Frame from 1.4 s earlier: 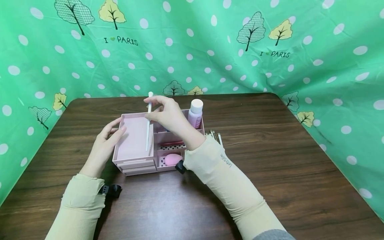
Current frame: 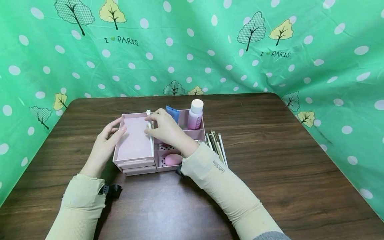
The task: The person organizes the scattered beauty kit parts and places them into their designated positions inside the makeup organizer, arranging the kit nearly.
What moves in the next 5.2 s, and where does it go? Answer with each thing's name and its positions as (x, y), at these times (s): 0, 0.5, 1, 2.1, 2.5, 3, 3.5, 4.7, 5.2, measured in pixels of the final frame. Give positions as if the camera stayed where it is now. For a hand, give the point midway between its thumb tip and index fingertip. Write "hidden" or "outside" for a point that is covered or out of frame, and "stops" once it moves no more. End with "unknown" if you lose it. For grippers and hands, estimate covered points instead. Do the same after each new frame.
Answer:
right hand: (149, 125) (152, 128) (156, 133) (178, 141) (185, 138) (193, 138) (200, 137) (206, 139) (215, 133)

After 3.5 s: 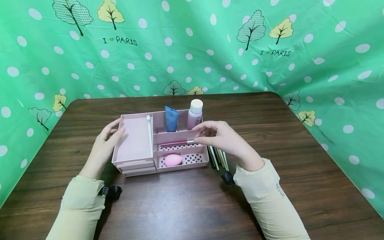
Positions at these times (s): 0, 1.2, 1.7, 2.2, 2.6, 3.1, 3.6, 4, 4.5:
right hand: (200, 137) (206, 139) (215, 133) (221, 131) (223, 133) (225, 135) (225, 138) stops

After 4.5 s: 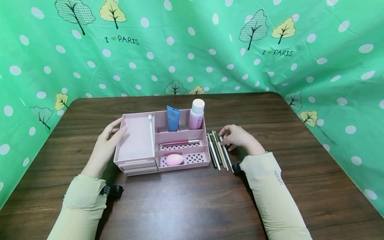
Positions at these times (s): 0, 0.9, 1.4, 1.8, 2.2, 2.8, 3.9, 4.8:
white makeup brush with brown bristles: (226, 153) (228, 151) (228, 148) (228, 145) (227, 137) (227, 128) (211, 128) (186, 126)
right hand: (226, 140) (229, 140) (230, 138) (230, 130) (231, 121) (232, 112) (215, 114) (186, 113)

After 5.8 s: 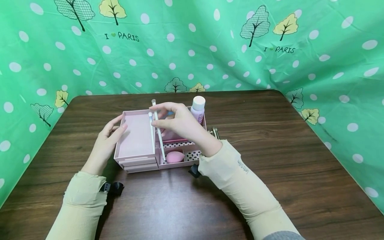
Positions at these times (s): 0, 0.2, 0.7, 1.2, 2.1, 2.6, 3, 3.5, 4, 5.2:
white makeup brush with brown bristles: (159, 129) (156, 130) (149, 124) (146, 128) (145, 130) (145, 133) stops
right hand: (155, 116) (153, 115) (147, 112) (143, 117) (142, 122) (145, 124) (145, 123) (149, 130) (157, 137) (190, 132)

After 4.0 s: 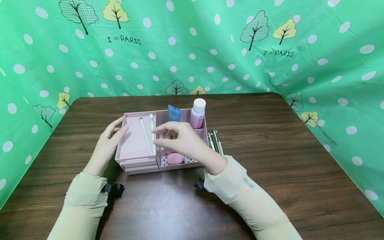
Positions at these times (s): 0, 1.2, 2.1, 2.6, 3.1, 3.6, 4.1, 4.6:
right hand: (159, 138) (191, 133) (216, 119) (222, 117) (225, 118) (225, 119) (225, 124) (225, 128)

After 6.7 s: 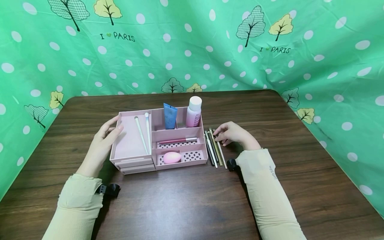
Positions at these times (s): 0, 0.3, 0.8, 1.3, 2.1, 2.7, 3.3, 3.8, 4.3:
thin beige makeup brush: (220, 149) (223, 149) (223, 149) (224, 147) (219, 144) (217, 141) (215, 141) (213, 141) (211, 141)
right hand: (221, 138) (223, 138) (224, 138) (223, 136) (220, 128) (218, 126) (215, 125) (213, 127) (211, 127)

